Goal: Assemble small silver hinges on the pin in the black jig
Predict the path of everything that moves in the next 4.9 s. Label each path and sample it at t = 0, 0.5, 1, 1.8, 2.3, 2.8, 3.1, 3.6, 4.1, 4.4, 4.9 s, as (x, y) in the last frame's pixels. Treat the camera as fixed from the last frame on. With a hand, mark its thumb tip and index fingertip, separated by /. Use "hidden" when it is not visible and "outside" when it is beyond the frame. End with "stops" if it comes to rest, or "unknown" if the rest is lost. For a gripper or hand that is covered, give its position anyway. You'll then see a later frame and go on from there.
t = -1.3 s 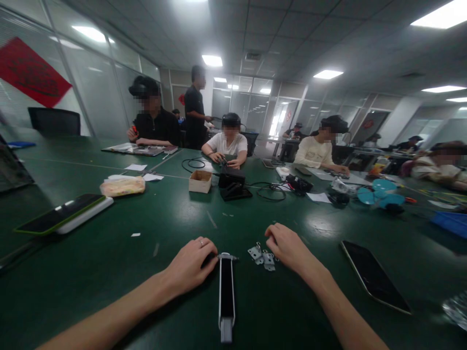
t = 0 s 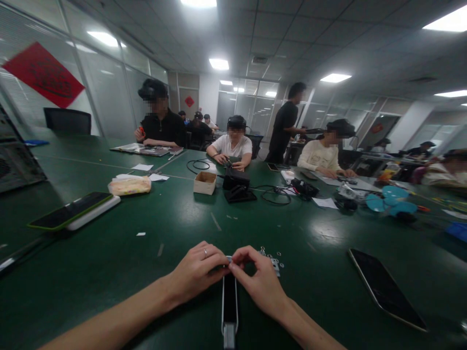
small silver washer: (279, 254) (279, 254) (279, 254) (279, 254) (279, 254) (279, 254) (280, 254) (279, 253) (281, 254) (280, 258) (244, 264)
left hand: (227, 266)/(228, 265) (221, 260)/(225, 259) (214, 262)/(217, 260) (220, 264)/(222, 262) stops
right hand: (231, 265)/(230, 263) (241, 256)/(237, 257) (244, 265)/(240, 265) (243, 265)/(239, 265) (264, 243)/(262, 242) (280, 241)/(278, 243) (285, 255)/(280, 254) (285, 254)/(277, 256) (284, 253)/(282, 256) (284, 254)/(284, 258) (248, 263)/(246, 265)

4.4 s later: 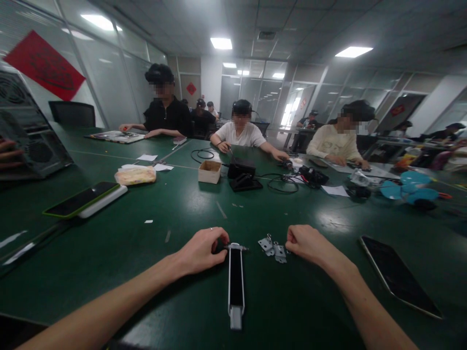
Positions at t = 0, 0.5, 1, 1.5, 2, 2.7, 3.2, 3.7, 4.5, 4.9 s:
small silver washer: (287, 245) (250, 250) (237, 251) (236, 248) hidden hidden hidden hidden hidden hidden
left hand: (226, 252)/(227, 246) (225, 251)/(227, 247) (229, 255)/(234, 250) (231, 255)/(239, 252) (225, 250)/(227, 251) (222, 234)/(229, 223) (213, 241)/(213, 241) (212, 242)/(211, 243) (218, 245)/(223, 245) (219, 245)/(224, 244)
right hand: (290, 241)/(290, 245) (254, 249)/(251, 251) (243, 257)/(239, 260) (240, 254)/(237, 252) (242, 255)/(237, 255) (247, 248)/(243, 249) (247, 251)/(242, 253) (247, 250)/(242, 252) (252, 249)/(250, 250) (250, 250)/(246, 250)

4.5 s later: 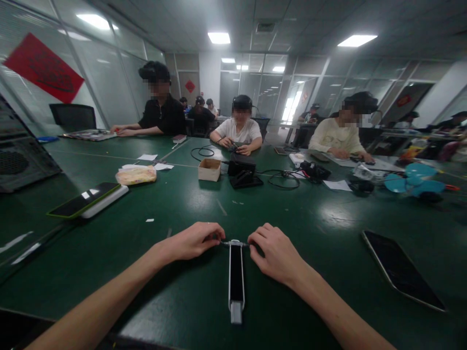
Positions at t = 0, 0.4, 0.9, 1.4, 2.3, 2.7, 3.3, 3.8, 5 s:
silver hinge plates: (277, 244) (277, 244) (277, 244) (277, 244) (277, 244) (277, 244) (277, 244) (277, 244) (268, 238)
right hand: (252, 245)/(250, 247) (250, 246)/(246, 246) (250, 245)/(246, 247) (249, 245)/(247, 246) (249, 246)/(247, 247) (284, 227)/(280, 228) (288, 241)/(284, 243) (287, 244)/(284, 244) (268, 231)/(267, 234)

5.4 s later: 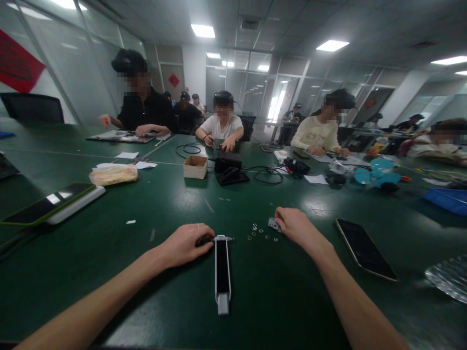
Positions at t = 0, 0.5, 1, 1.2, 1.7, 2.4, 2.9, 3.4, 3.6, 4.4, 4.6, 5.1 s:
left hand: (211, 244)/(214, 240) (212, 244)/(213, 240) (211, 245)/(212, 241) (211, 246)/(212, 241) (210, 245)/(211, 241) (211, 246)/(212, 240) (211, 236)/(213, 226) (221, 243)/(221, 237) (223, 245)/(223, 241) (220, 245)/(220, 240) (207, 243)/(209, 240) (206, 245)/(208, 243)
right hand: (276, 218)/(276, 221) (270, 219)/(268, 219) (258, 234)/(255, 237) (259, 236)/(258, 239) (260, 235)/(256, 237) (258, 234)/(254, 234) (256, 228)/(250, 225) (228, 235)/(234, 237) (225, 239)/(230, 242) (229, 238)/(230, 239) (236, 234)/(232, 235) (236, 242)/(233, 244)

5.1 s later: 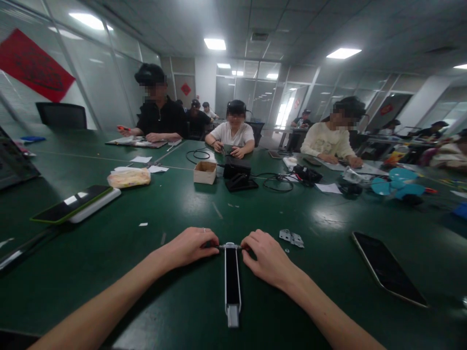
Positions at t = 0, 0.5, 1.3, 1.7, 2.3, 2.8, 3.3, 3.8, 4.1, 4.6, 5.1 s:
left hand: (215, 253)/(217, 250) (217, 253)/(219, 248) (218, 252)/(220, 249) (219, 252)/(221, 249) (220, 254)/(221, 249) (219, 251)/(219, 242) (209, 227)/(208, 226) (209, 229)/(208, 228) (210, 229)/(208, 228) (209, 224)/(206, 226) (209, 224)/(205, 227)
right hand: (245, 252)/(242, 254) (243, 251)/(241, 254) (250, 244)/(251, 245) (282, 237)/(280, 241) (281, 248)/(279, 251) (284, 251)/(280, 251) (276, 252)/(274, 248) (271, 255)/(271, 253) (266, 255)/(272, 256) (266, 250)/(266, 249) (265, 239)/(260, 240)

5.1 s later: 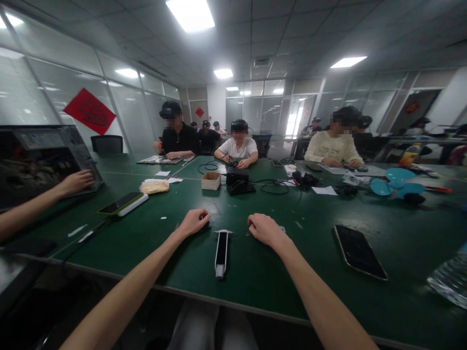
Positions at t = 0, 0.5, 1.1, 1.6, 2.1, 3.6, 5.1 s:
left hand: (211, 215)/(208, 219) (211, 216)/(209, 219) (209, 210)/(210, 210) (226, 219)/(228, 216) (224, 221)/(226, 221) (214, 232)/(215, 233) (216, 234)/(219, 231)
right hand: (252, 225)/(249, 227) (253, 222)/(248, 221) (239, 222)/(236, 222) (225, 215)/(229, 214) (225, 219)/(226, 220) (235, 236)/(232, 235) (235, 234)/(232, 235)

